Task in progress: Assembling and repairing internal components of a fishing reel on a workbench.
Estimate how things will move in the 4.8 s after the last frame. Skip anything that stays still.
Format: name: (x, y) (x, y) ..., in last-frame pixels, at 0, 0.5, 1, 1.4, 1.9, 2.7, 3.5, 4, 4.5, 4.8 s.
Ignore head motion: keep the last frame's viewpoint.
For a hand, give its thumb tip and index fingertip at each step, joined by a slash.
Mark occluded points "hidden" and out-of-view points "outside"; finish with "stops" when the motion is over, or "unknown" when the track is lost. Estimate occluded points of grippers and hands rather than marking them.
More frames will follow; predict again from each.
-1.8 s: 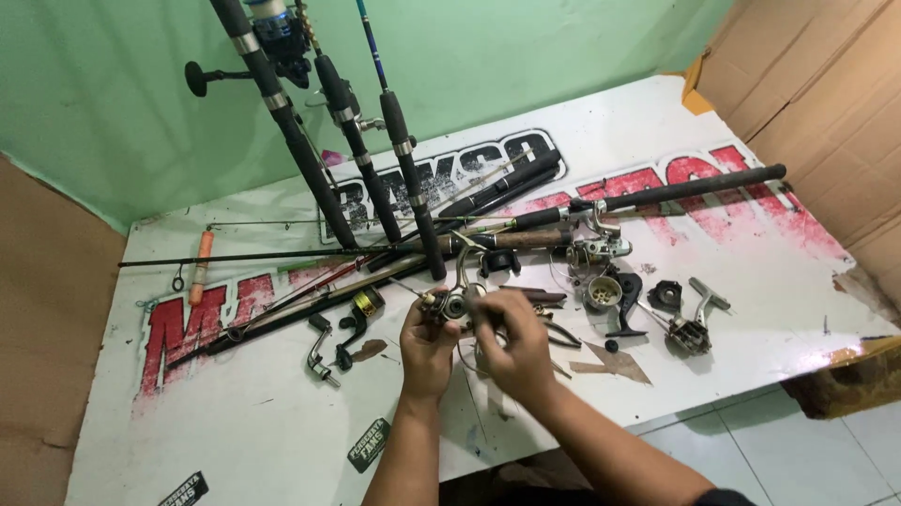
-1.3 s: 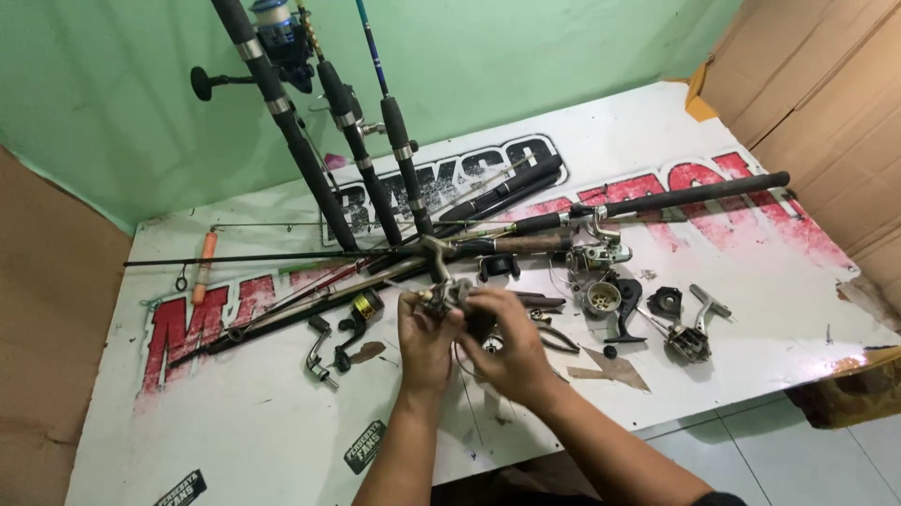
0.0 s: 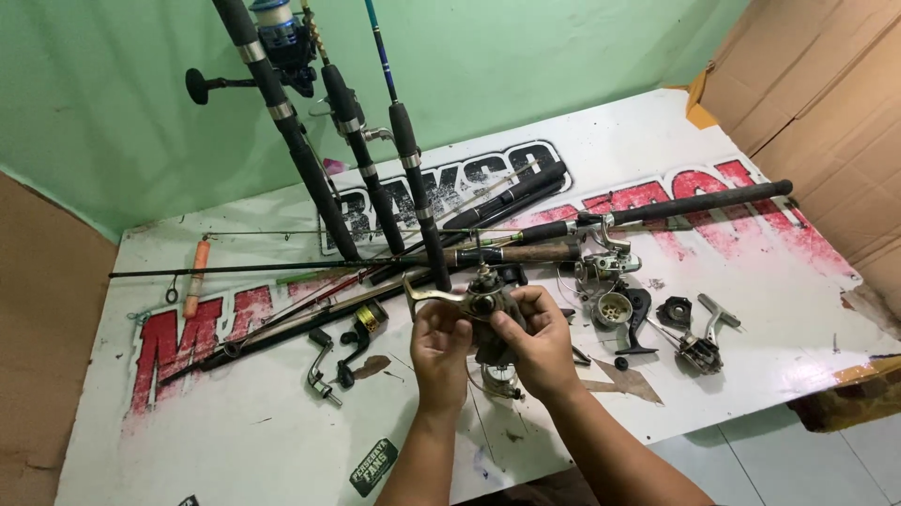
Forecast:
silver spinning reel body: (481, 302) (457, 297) (460, 302) (467, 310) (460, 300) (463, 307) stops
small folded piece of sandpaper: (494, 335) (496, 298) (491, 298) (496, 299) (487, 308) (491, 304) (499, 315) (494, 323) (490, 328) (495, 332)
left hand: (473, 324)/(453, 305) (450, 312)/(438, 286) (467, 322)/(451, 286) (470, 323)/(449, 288) (462, 323)/(445, 288) (477, 329)/(450, 296) (481, 334)/(452, 300) stops
right hand: (492, 314)/(505, 299) (482, 313)/(485, 296) (485, 315)/(481, 301) (494, 300)/(489, 287) (481, 324)/(477, 307) (482, 310)/(479, 297) (489, 309)/(485, 297) (480, 322)/(478, 310) (479, 329)/(473, 318) (476, 322)/(471, 310)

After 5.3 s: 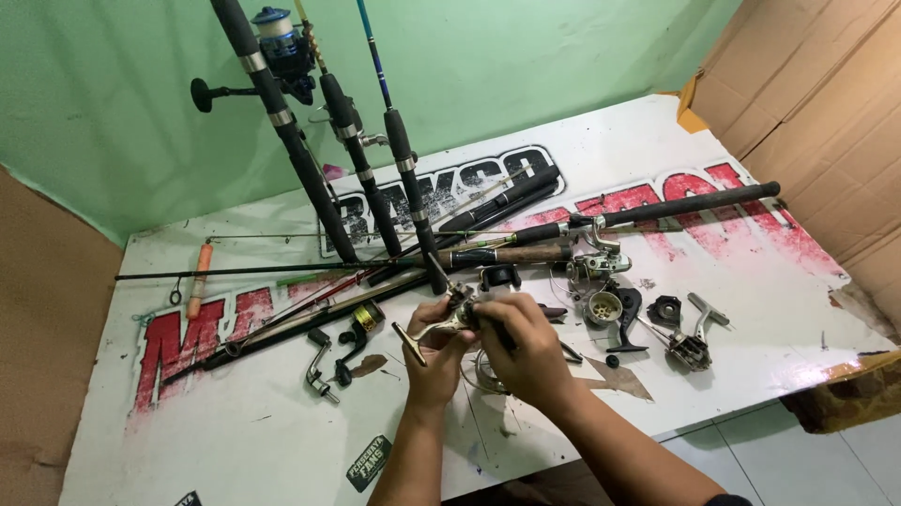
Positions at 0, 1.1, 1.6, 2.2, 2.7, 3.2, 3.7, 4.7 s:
left hand: (477, 334)/(451, 302) (460, 328)/(450, 297) (443, 323)/(439, 293) (446, 324)/(444, 292) (460, 327)/(448, 296) (458, 327)/(445, 298) (467, 327)/(445, 300) (440, 319)/(434, 292)
right hand: (479, 320)/(472, 305) (486, 302)/(480, 294) (479, 325)/(470, 315) (475, 341)/(469, 329) (490, 308)/(477, 300) (484, 327)/(471, 319) (482, 317)/(472, 310) (502, 307)/(504, 288)

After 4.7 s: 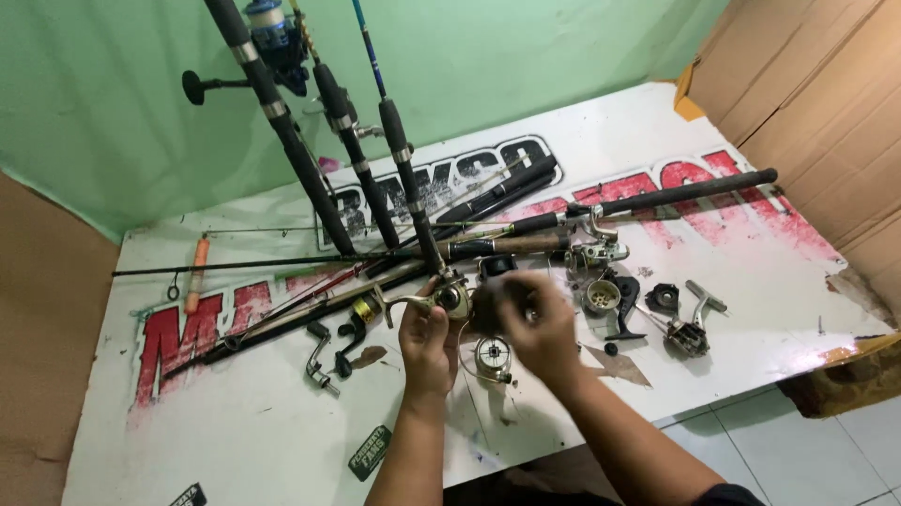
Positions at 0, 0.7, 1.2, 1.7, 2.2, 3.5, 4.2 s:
silver spinning reel body: (448, 298) (450, 299) (453, 302) (459, 303) (462, 306) (457, 301) (465, 306)
left hand: (439, 311)/(433, 285) (452, 317)/(442, 286) (453, 323)/(443, 290) (448, 319)/(442, 290) (449, 323)/(435, 300) (465, 324)/(449, 287) (474, 327)/(463, 288)
right hand: (501, 298)/(502, 278) (475, 319)/(473, 308) (469, 327)/(466, 321) (480, 320)/(479, 311) (478, 325)/(477, 305) (480, 308)/(473, 296) (488, 301)/(484, 291)

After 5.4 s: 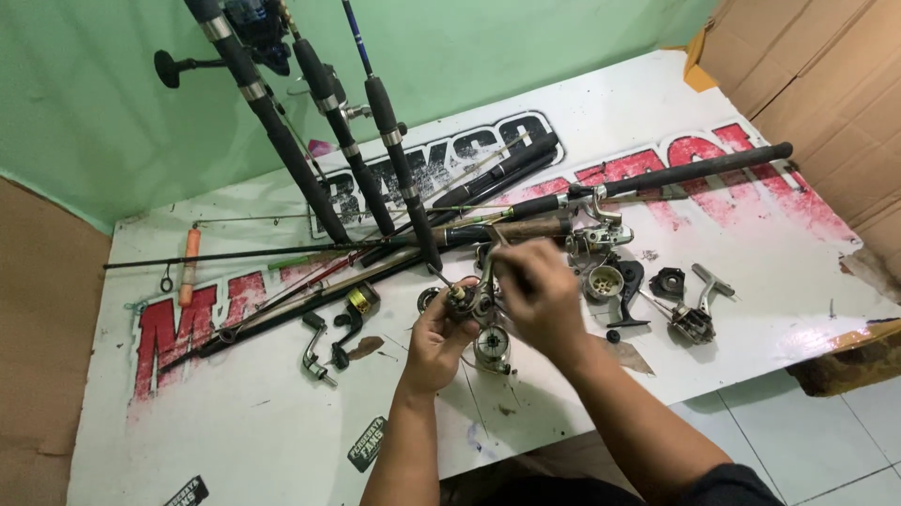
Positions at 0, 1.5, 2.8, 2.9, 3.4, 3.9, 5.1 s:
silver spinning reel body: (472, 299) (452, 291) (470, 282) (477, 285) (474, 287) (468, 291) (478, 263)
small folded piece of sandpaper: (507, 273) (488, 302) (506, 281) (514, 292) (508, 290) (510, 305) (516, 271)
left hand: (479, 325)/(475, 281) (453, 315)/(447, 274) (482, 302)/(462, 270) (492, 309)/(470, 275) (488, 308)/(465, 277) (485, 313)/(465, 289) (491, 287)/(472, 250)
right hand: (496, 265)/(492, 255) (482, 304)/(473, 287) (501, 312)/(496, 298) (506, 298)/(499, 287) (507, 304)/(499, 294) (501, 312)/(492, 296) (508, 279)/(504, 263)

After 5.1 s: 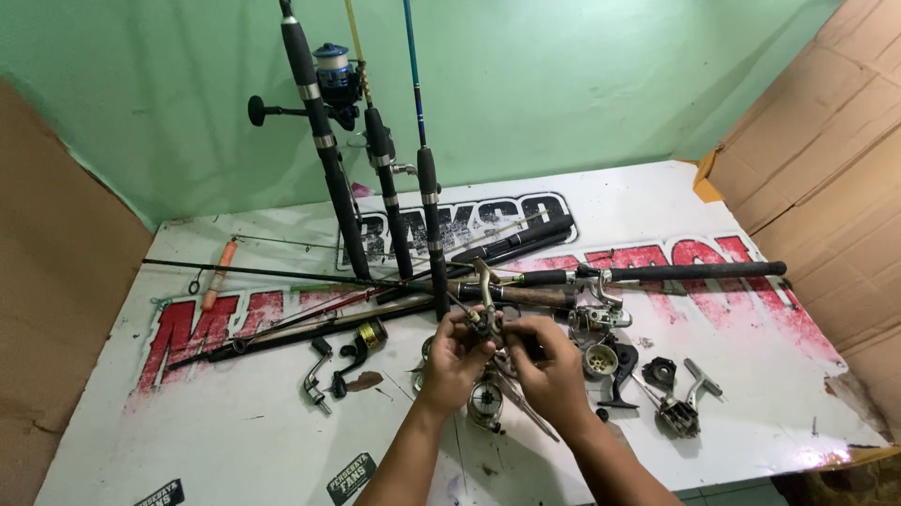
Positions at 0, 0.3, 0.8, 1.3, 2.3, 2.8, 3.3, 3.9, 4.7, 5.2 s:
silver spinning reel body: (486, 323) (471, 334) (459, 329) (463, 330) (468, 333) (461, 332) (466, 341) (468, 340) (475, 348) (480, 348)
small folded piece of sandpaper: (520, 337) (507, 347) (489, 340) (489, 341) (500, 346) (503, 344) (492, 352) (496, 363) (507, 342) (529, 323)
left hand: (494, 348)/(482, 310) (481, 355)/(470, 317) (465, 351)/(458, 314) (469, 351)/(460, 313) (472, 356)/(465, 317) (462, 352)/(455, 314) (463, 357)/(460, 321) (461, 358)/(462, 316) (497, 372)/(489, 335) (497, 374)/(488, 335)
right hand: (512, 343)/(510, 328) (501, 351)/(494, 334) (483, 354)/(479, 343) (476, 368)/(476, 353) (494, 348)/(489, 335) (494, 352)/(488, 331) (486, 360)/(489, 343) (485, 364)/(487, 351) (495, 342)/(492, 331) (520, 322)/(520, 309)

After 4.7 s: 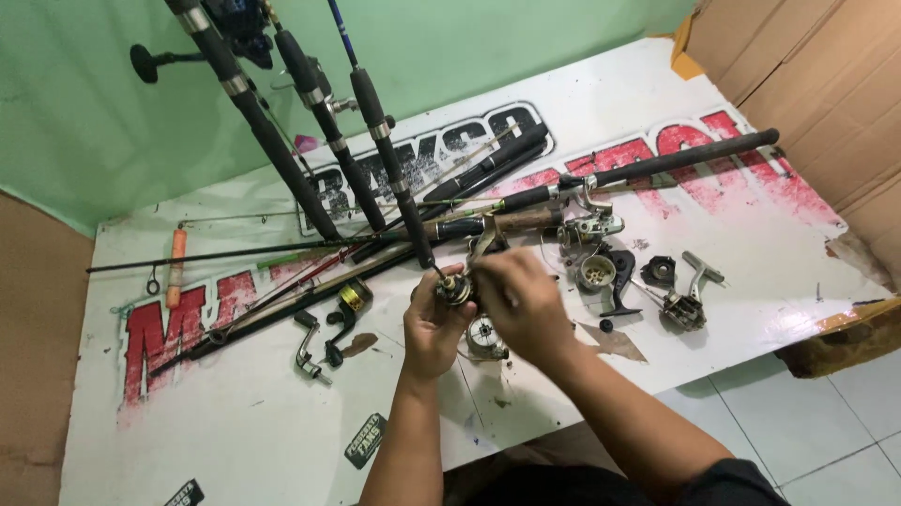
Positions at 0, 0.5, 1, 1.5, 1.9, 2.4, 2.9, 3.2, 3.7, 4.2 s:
small folded piece of sandpaper: (491, 273) (511, 248) (491, 269) (496, 261) (485, 277) (500, 249) (487, 268) (484, 271) (489, 283) (497, 287)
right hand: (479, 275)/(472, 264) (502, 249)/(499, 235) (482, 271)/(473, 255) (486, 263)/(474, 249) (476, 276)/(467, 262) (497, 251)/(492, 236) (486, 266)/(476, 257) (485, 270)/(472, 257) (484, 282)/(474, 266) (491, 286)/(483, 269)

